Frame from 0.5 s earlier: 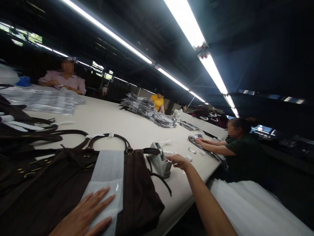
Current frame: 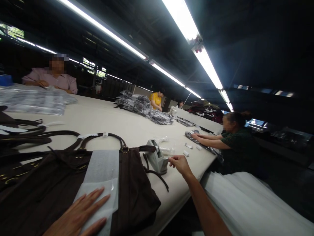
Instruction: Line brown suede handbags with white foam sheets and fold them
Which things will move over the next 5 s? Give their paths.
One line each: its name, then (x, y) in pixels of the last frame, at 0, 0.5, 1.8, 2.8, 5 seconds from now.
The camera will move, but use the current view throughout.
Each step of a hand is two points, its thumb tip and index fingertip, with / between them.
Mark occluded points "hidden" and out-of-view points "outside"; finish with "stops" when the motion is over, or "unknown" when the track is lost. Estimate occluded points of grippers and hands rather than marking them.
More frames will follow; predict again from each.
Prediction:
piece of clear tape: (168, 159) (167, 171) (78, 200) (93, 187) (93, 187)
piece of clear tape: hidden hidden hidden (163, 154) (89, 192)
left hand: (99, 222)/(108, 197) (106, 222)/(112, 197) (101, 230)/(112, 202) (105, 221)/(111, 203) (98, 230)/(108, 213)
right hand: (168, 158)/(169, 162) (154, 167)/(153, 170) (97, 189)/(101, 188) (161, 156)/(164, 156) (82, 199)/(92, 195)

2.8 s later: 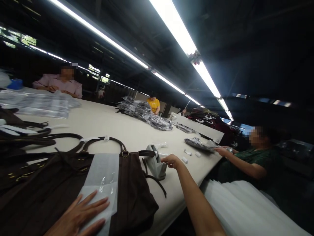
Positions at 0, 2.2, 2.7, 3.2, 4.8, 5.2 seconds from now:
brown suede handbag with white foam band: (93, 190) (93, 190) (93, 190) (97, 179) (86, 190) (83, 192)
piece of clear tape: (161, 159) (90, 193) (91, 193) hidden hidden hidden
left hand: (104, 223)/(109, 206) (99, 229)/(107, 214) (97, 224)/(108, 205) (117, 188)/(122, 175) (143, 196)/(134, 181) (141, 196)/(135, 181)
right hand: (160, 160)/(163, 161) (82, 200)/(92, 197) (164, 163)/(163, 164) (164, 192)/(148, 195) unknown

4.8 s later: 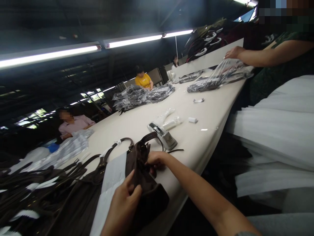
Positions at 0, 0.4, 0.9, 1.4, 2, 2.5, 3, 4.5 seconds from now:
brown suede handbag with white foam band: (110, 193) (111, 195) (110, 197) (109, 204) (94, 224) (110, 214) (115, 206) (106, 143)
left hand: (141, 184)/(136, 171) (135, 189)/(132, 173) (132, 190)/(132, 173) (155, 184)/(153, 168) (170, 202)/(172, 186) (40, 233)/(46, 214) outside unknown

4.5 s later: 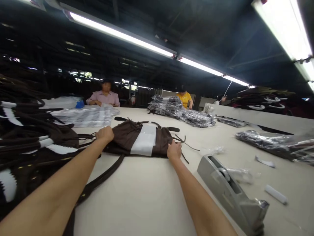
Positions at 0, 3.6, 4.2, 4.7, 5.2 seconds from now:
brown suede handbag with white foam band: (142, 140) (143, 124) stops
right hand: (170, 145)/(172, 142) outside/(156, 199) unknown

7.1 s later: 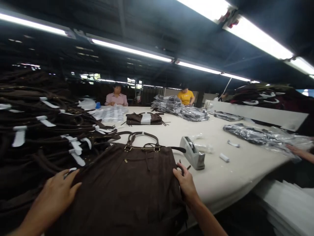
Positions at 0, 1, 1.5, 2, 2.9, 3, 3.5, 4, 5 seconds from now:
brown suede handbag: (132, 193) (147, 182) (141, 178) (145, 175) (145, 187) (147, 186) (156, 184) (158, 187) (150, 180)
left hand: (93, 175)/(91, 171) (165, 166)/(169, 159) (154, 158)/(153, 152) (155, 157)/(155, 149) (177, 172)/(180, 160) (178, 174)/(180, 161) (173, 163)/(176, 154) (172, 165)/(175, 155) (183, 179)/(180, 166)
right hand: (174, 167)/(176, 161) (171, 165)/(172, 159) (164, 164)/(163, 164) (167, 159)/(172, 163) (185, 175)/(189, 174) (185, 182)/(188, 184) (183, 180)/(185, 179) (181, 174)/(181, 176) (183, 163)/(177, 161)

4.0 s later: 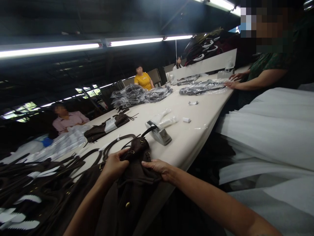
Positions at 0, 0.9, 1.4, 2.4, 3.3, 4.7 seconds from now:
brown suede handbag: (115, 197) (110, 193) (108, 192) (111, 189) (117, 188) (119, 187)
left hand: (126, 164)/(131, 151) (147, 167)/(144, 156) (150, 163)/(145, 152) (148, 147)/(146, 142) (151, 149)/(147, 139) (151, 143)/(148, 135)
right hand: (142, 164)/(142, 167) (145, 152)/(138, 154) unknown

